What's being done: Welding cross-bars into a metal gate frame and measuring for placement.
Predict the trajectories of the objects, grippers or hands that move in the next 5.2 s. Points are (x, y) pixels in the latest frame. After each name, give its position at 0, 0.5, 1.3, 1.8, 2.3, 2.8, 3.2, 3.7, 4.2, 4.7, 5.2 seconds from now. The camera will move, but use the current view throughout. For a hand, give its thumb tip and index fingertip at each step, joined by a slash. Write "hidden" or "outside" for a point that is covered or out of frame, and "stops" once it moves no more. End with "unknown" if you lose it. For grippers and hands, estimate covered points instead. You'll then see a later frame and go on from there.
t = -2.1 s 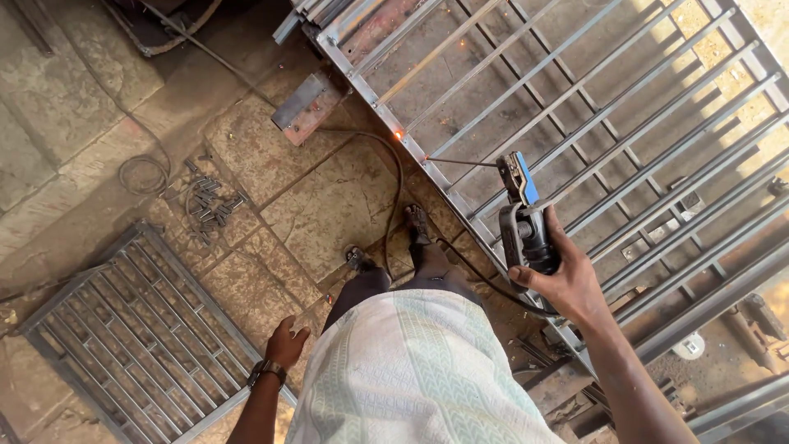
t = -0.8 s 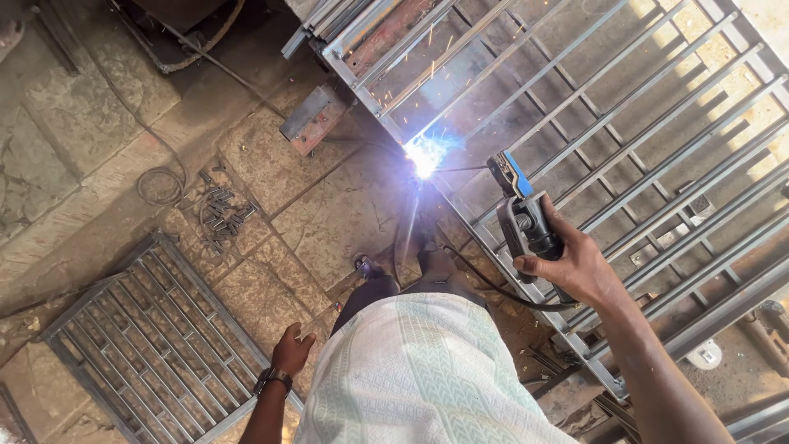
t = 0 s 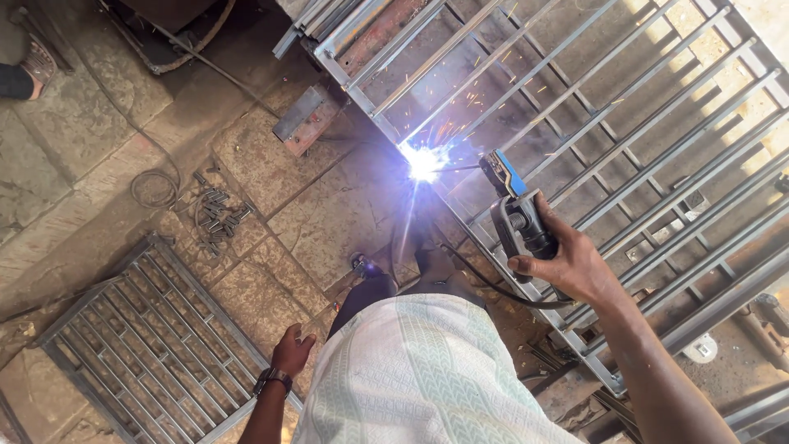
black and blue welding electrode holder: (518, 213) (543, 229) (561, 232) (548, 226) (544, 226) (535, 234) (534, 232) (567, 253) (556, 263) (554, 261) (559, 256)
left hand: (314, 335)/(298, 323) (305, 322)/(292, 309) (313, 342)/(296, 330) (322, 359)/(305, 347) (323, 359)/(306, 348) (323, 358)/(306, 346) (321, 361)/(305, 350) (310, 352)/(293, 339) stops
right hand: (516, 261)/(547, 204) (520, 270)/(575, 224) (548, 278)/(578, 224) (537, 277)/(561, 218) (538, 276)/(558, 221) (520, 291)/(545, 225) (524, 287)/(547, 223) (554, 302)/(581, 245) (545, 316)/(568, 258) (544, 315)/(568, 254) (558, 305)/(574, 252)

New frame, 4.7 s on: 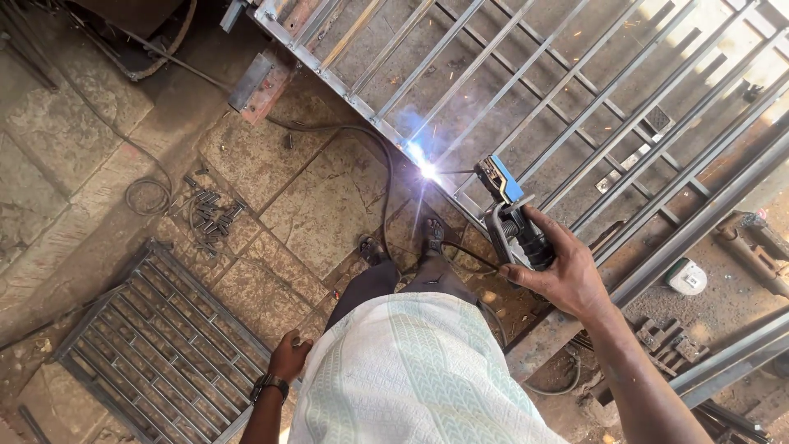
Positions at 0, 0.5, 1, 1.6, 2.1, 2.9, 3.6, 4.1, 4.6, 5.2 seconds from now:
black and blue welding electrode holder: (513, 218) (522, 214) (522, 225) (525, 230) (538, 252) (530, 244) (530, 239) (549, 258) (555, 284) (555, 282)
left hand: (311, 340)/(296, 329) (311, 339)/(295, 327) (311, 337)/(294, 325) (307, 333)/(292, 320) (302, 327)/(288, 313) (301, 330)/(286, 315) (300, 328)/(285, 314) (297, 325)/(283, 310) stops
right hand: (505, 274)/(529, 211) (520, 263)/(540, 209) (514, 272)/(537, 219) (527, 262)/(538, 219) (529, 297)/(556, 247) (516, 301)/(543, 236) (517, 294)/(543, 231) (536, 309)/(562, 256) (540, 337)/(570, 285) (543, 333)/(568, 281)

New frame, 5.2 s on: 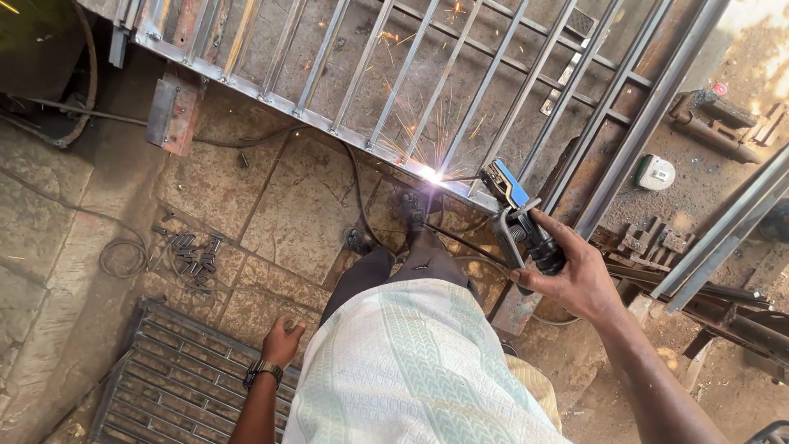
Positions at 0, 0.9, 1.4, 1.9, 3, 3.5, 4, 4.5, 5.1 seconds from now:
black and blue welding electrode holder: (521, 221) (518, 224) (516, 224) (517, 226) (524, 228) (560, 247) (540, 246) stops
left hand: (303, 324)/(289, 314) (306, 324)/(290, 313) (305, 323)/(290, 313) (305, 322)/(290, 312) (304, 318)/(289, 306) stops
right hand: (519, 277)/(537, 216) (512, 283)/(532, 219) (511, 278)/(534, 221) (513, 276)/(532, 220) (523, 267)/(536, 213) (554, 299)/(580, 242) (533, 299)/(557, 242) (524, 307)/(551, 241) (526, 307)/(550, 236)

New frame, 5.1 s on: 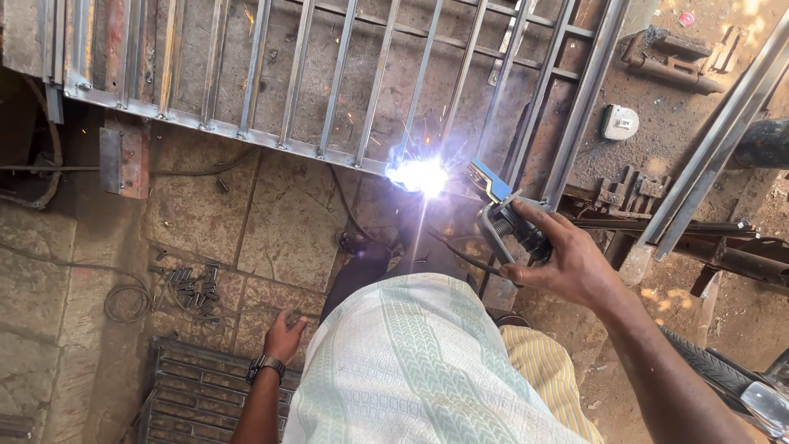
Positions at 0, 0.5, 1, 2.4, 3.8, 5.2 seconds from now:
black and blue welding electrode holder: (508, 216) (537, 216) (545, 237) (545, 237) (549, 234) (576, 245)
right hand: (504, 280)/(520, 204) (530, 274)/(551, 209) (543, 292)/(565, 231) (545, 291)/(562, 230) (550, 288)/(563, 228) (569, 298)/(590, 237)

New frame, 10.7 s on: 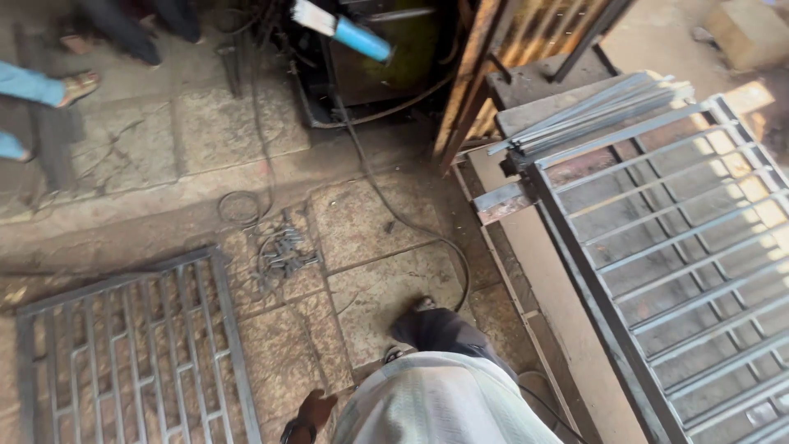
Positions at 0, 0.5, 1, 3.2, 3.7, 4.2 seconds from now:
right hand: (547, 365)/(579, 389) (541, 300)/(571, 312) outside outside outside outside

